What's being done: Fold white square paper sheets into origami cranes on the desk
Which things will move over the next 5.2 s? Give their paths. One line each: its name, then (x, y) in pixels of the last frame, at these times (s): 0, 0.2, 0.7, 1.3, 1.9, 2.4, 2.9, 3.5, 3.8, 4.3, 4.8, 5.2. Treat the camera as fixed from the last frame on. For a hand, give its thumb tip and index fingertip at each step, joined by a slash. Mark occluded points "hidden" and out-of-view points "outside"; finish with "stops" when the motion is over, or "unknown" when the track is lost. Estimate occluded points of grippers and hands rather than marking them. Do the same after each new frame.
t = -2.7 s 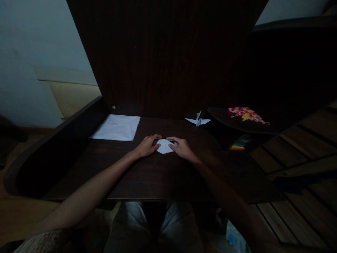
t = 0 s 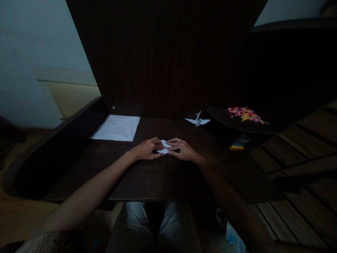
partly folded white origami paper: (164, 147) (165, 147) (165, 147) (167, 149) (165, 138) (167, 145) (167, 148) (167, 144) (170, 146) stops
left hand: (163, 155)/(166, 149) (162, 155)/(167, 150) (163, 155)/(167, 150) (161, 156)/(168, 143) (163, 141)/(162, 139) (168, 145)/(168, 143) (169, 152)/(168, 148) (165, 142)/(167, 142) (162, 140)/(168, 143) (166, 144)/(169, 143) (168, 146)/(169, 145) (164, 141)/(168, 143)
right hand: (169, 153)/(164, 148) (169, 153)/(164, 148) (169, 150)/(164, 148) (171, 144)/(168, 145) (184, 133)/(184, 125) (169, 142)/(169, 144) (178, 133)/(178, 143) (170, 143)/(169, 139) (171, 144)/(170, 139) (170, 145)/(170, 139) (168, 146)/(169, 141) (170, 143)/(170, 140)

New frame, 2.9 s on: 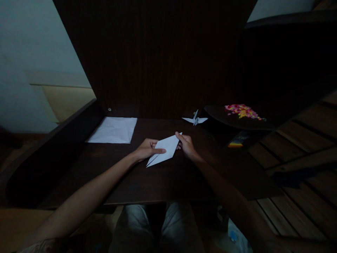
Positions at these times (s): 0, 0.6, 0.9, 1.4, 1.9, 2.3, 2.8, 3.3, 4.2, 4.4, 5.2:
left hand: (167, 153)/(166, 148) (163, 143)/(165, 142) (160, 141)/(166, 144) (164, 144)/(167, 144) (166, 146)/(167, 145) (162, 141)/(165, 144) (167, 148)/(167, 147) (168, 153)/(168, 151) (164, 144)/(162, 142) stops
right hand: (176, 133)/(176, 143) (167, 143)/(167, 140) (169, 144)/(168, 140) (168, 145)/(167, 140) (166, 146)/(167, 141) (168, 144)/(168, 140) (166, 146)/(167, 143) (167, 143)/(169, 145) (170, 144)/(169, 145) (171, 145)/(169, 145) (169, 146)/(169, 147)

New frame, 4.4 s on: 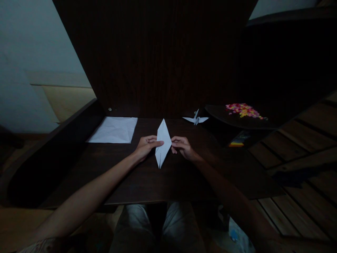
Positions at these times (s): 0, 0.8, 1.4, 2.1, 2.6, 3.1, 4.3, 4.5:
left hand: (164, 144)/(162, 141) (165, 145)/(163, 142) (168, 150)/(166, 146) (166, 145)/(164, 143) (163, 140)/(161, 139) (166, 145)/(165, 141) stops
right hand: (172, 144)/(170, 145) (169, 146)/(170, 147) (168, 142)/(171, 150) (165, 148)/(169, 153) (164, 149)/(168, 154) (167, 143)/(170, 148) (168, 142)/(172, 146) (168, 143)/(173, 146)

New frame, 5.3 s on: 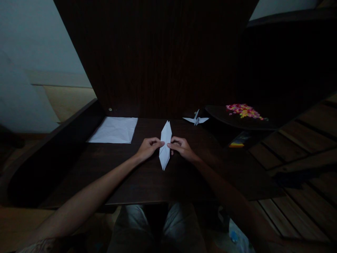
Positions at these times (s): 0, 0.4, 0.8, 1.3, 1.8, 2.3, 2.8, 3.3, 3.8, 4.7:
left hand: (165, 143)/(162, 148) (166, 145)/(163, 148) (167, 148)/(166, 149) (169, 152)/(166, 150) (167, 149)/(165, 149) (164, 144)/(162, 148) (163, 140)/(165, 143) (167, 146)/(168, 148) (167, 147)/(166, 144) (168, 147)/(168, 142)

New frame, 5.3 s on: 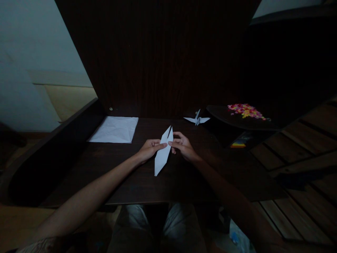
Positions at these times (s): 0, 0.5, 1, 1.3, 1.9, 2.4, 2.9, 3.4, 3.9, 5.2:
partly folded white origami paper: (164, 150) (166, 160) (160, 141) (155, 136) (156, 136) (162, 143) (163, 149) (164, 148) stops
left hand: (168, 145)/(168, 147) (171, 158)/(173, 155) (162, 138)/(162, 137) (156, 132)/(156, 132) (156, 131)/(156, 132) (161, 136)/(161, 141) (165, 141)/(162, 136) (164, 142)/(163, 140) (161, 146)/(165, 138) (164, 143)/(158, 137)
right hand: (168, 144)/(170, 137) (171, 138)/(173, 145) (164, 149)/(166, 154) (163, 151)/(166, 157) (165, 146)/(166, 153) (168, 142)/(169, 139) (168, 145)/(165, 139) (170, 144)/(168, 143) (171, 147)/(169, 145) (168, 143)/(171, 139)

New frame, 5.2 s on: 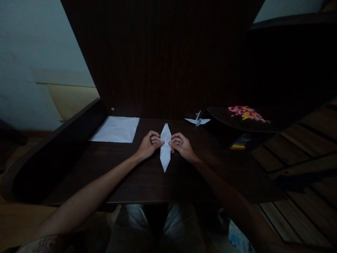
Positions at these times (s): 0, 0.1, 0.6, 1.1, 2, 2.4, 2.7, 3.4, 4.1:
partly folded white origami paper: (166, 148) (166, 148) (165, 153) (165, 158) (166, 149) (167, 149) (163, 147) (164, 145) (166, 144)
left hand: (165, 143)/(159, 138) (165, 143)/(160, 136) (166, 144)/(166, 140) (168, 150)/(172, 144) (166, 144)/(163, 136) (168, 147)/(167, 144) (163, 143)/(168, 143) (165, 142)/(163, 140) (165, 143)/(164, 139)
right hand: (169, 144)/(172, 139) (169, 144)/(173, 137) (169, 142)/(170, 145) (172, 138)/(171, 146) (168, 143)/(170, 150) (168, 143)/(171, 146) (168, 143)/(169, 143) (168, 145)/(170, 133) (170, 143)/(168, 143)

